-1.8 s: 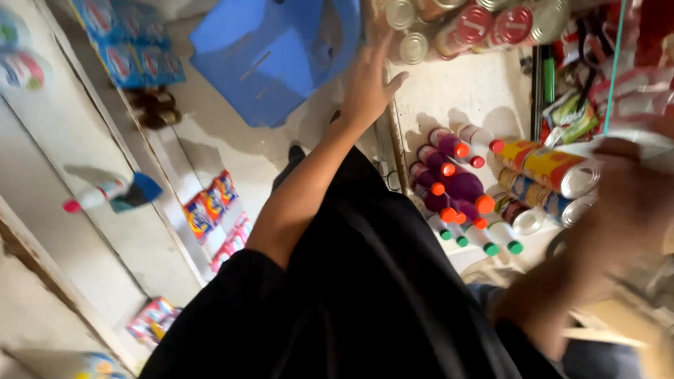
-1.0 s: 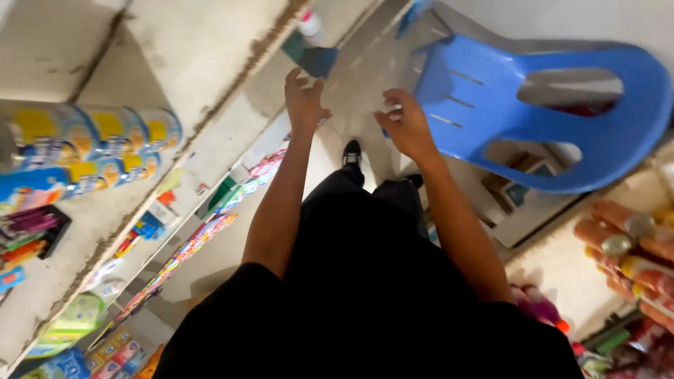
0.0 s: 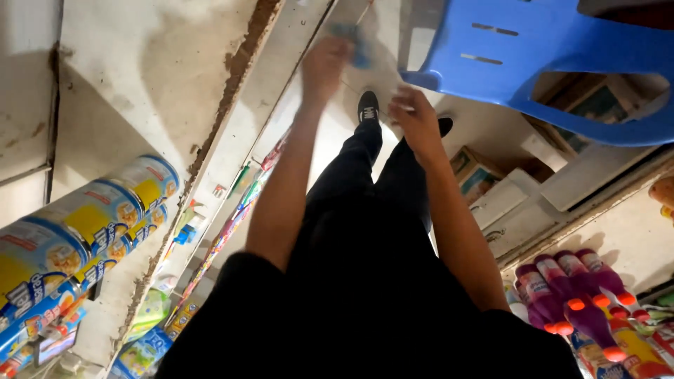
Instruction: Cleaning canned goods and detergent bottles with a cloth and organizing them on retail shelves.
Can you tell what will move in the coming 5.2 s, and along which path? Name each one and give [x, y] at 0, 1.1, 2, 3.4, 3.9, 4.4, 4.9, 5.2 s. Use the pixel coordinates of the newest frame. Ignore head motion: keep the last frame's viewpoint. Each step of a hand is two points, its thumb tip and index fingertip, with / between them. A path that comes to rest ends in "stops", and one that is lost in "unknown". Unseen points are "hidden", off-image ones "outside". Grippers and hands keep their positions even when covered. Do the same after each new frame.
small white bleach bottle with pink cap: [381, 68] [407, 84] outside outside outside outside [410, 295] [390, 234]
blue, teal and gray cloth: [353, 47] [481, 138] outside outside outside [426, 347] [409, 260] [387, 201]
left hand: [351, 51]/[349, 49] [404, 67]/[396, 47] outside outside outside outside [409, 328]/[394, 305] [391, 262]/[374, 247]
right hand: [391, 109]/[396, 89] [454, 149]/[463, 138] outside outside outside [469, 341]/[429, 343] [435, 267]/[399, 262] [411, 205]/[377, 209]

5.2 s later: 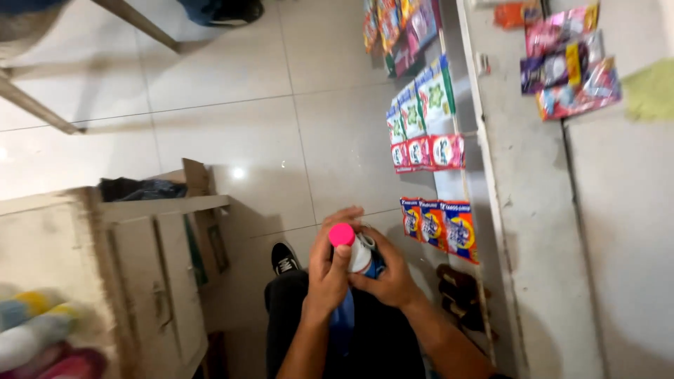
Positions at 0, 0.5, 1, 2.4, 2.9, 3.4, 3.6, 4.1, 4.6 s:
small white bleach bottle with pink cap: [355, 253] [383, 357] outside outside outside outside outside outside outside
blue, teal and gray cloth: [371, 261] [367, 376] outside outside outside outside outside outside outside
left hand: [347, 245]/[363, 224] outside/[356, 372] outside outside outside outside outside outside outside
right hand: [343, 283]/[359, 232] [378, 378]/[407, 330] outside outside outside outside outside outside outside

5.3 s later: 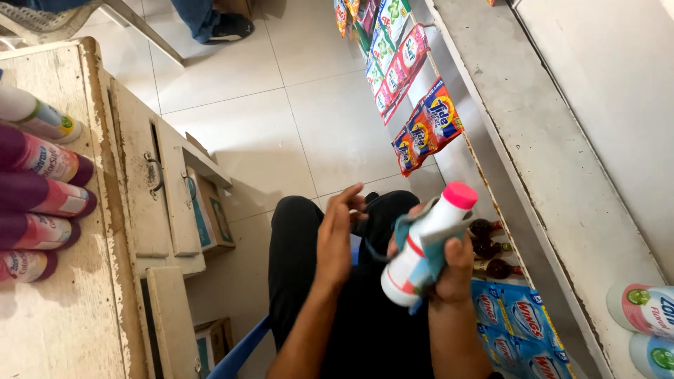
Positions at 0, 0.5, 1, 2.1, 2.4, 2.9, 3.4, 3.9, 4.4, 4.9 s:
small white bleach bottle with pink cap: [424, 246] [414, 272] [398, 270] [431, 210] [415, 206] [416, 223] [408, 218] [373, 234] [386, 225] [409, 214]
blue, teal and gray cloth: [429, 253] [419, 277] [402, 257] [403, 229] [402, 210] [405, 229] [400, 226] [374, 233] [384, 227] [408, 241]
left hand: [340, 204]/[362, 187] [392, 230]/[415, 229] [374, 263]/[406, 257] [434, 304]/[417, 204] [416, 262]/[405, 190] [420, 241]/[391, 190] [424, 242]/[398, 183] [386, 230]/[379, 202] [394, 235]/[382, 191] [405, 238]/[397, 184]
right hand: [450, 242]/[414, 210] [444, 292]/[411, 238] [399, 267]/[399, 220] [406, 252]/[413, 220] [408, 250]/[409, 224] [414, 252]/[403, 240] [420, 256]/[406, 240] [388, 273]/[396, 229] [413, 258]/[392, 222] [426, 261]/[410, 234]

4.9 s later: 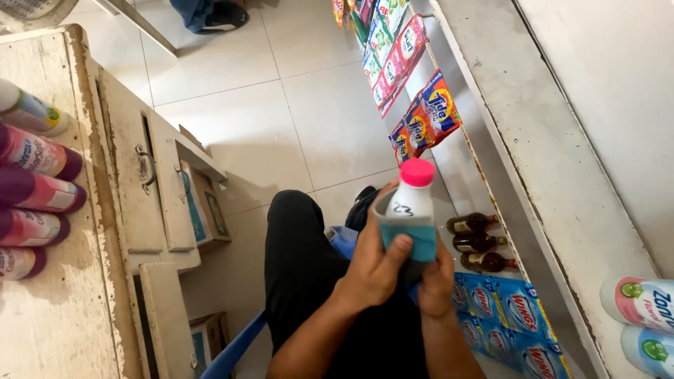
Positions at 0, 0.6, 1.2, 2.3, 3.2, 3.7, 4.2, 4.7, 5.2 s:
small white bleach bottle with pink cap: [410, 213] [421, 217] [422, 218] [633, 261] [637, 260] stops
blue, teal and gray cloth: [410, 240] [410, 224] [396, 225] [424, 260] [428, 258] [427, 255] [422, 257] [423, 257] [401, 219]
left hand: [408, 237]/[398, 182] [410, 219]/[423, 211] [394, 213]/[410, 187] [425, 231]/[444, 247] [428, 230]/[446, 245] [426, 229]/[443, 243] [419, 230]/[436, 243] [417, 230]/[439, 244] [379, 188]/[402, 180]
right hand: [426, 260]/[410, 232] [419, 252]/[415, 222] [414, 247]/[417, 221] [585, 247]/[633, 270] [581, 253]/[600, 271] [582, 252]/[596, 271] [521, 251]/[529, 257] [499, 254]/[511, 257] [449, 227]/[457, 198]

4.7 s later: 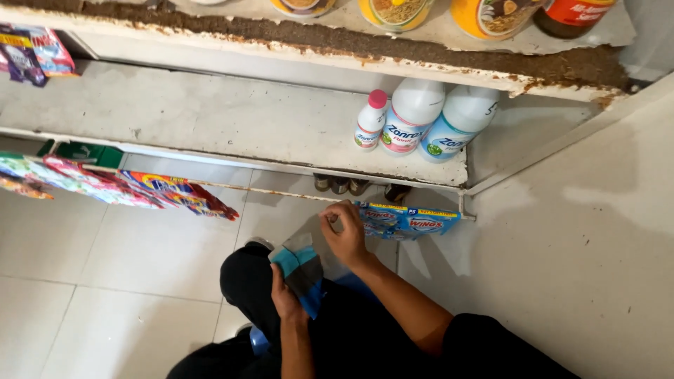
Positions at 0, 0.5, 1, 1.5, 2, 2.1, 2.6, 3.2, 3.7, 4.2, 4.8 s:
blue, teal and gray cloth: [301, 273] [229, 309] outside outside outside outside outside outside outside outside outside
left hand: [273, 265]/[298, 250] [183, 317]/[189, 289] outside outside outside outside outside outside outside outside outside
right hand: [321, 217]/[324, 214] [249, 281]/[240, 240] outside outside outside outside outside unknown

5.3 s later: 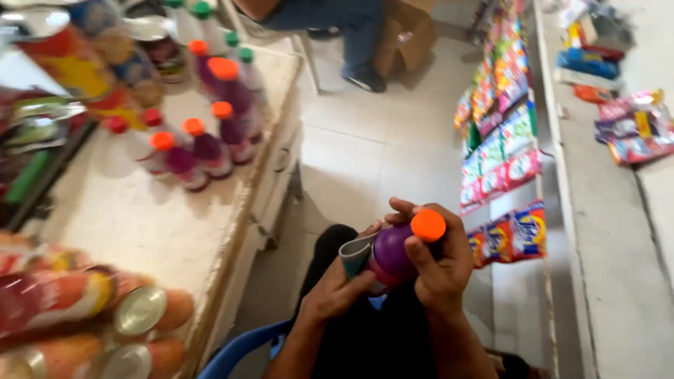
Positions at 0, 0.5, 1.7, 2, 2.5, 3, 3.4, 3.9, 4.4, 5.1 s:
blue, teal and gray cloth: [358, 258] [411, 170] [433, 150] [435, 152] [448, 146] [426, 164] [452, 150] [431, 146] [442, 153] [438, 156]
large purple bottle with orange cap: [396, 253] [435, 167] [451, 171] [440, 164] [448, 172] [436, 168] [456, 170] [433, 169] [442, 163] [439, 165]
left hand: [373, 276]/[378, 228] [434, 179]/[432, 173] [416, 140]/[440, 140] [431, 145]/[438, 142] [445, 149]/[453, 143] [423, 150]/[441, 160] [452, 161]/[459, 146] [419, 134]/[442, 137] [445, 144]/[437, 136] [441, 148]/[436, 144]
right hand: [408, 241]/[419, 211] [437, 178]/[446, 168] [435, 176]/[452, 170] [428, 168]/[450, 159] [435, 176]/[445, 173] [424, 173]/[439, 164] [442, 176]/[453, 172] [424, 174]/[441, 161] [439, 170]/[441, 169] [436, 169]/[439, 169]

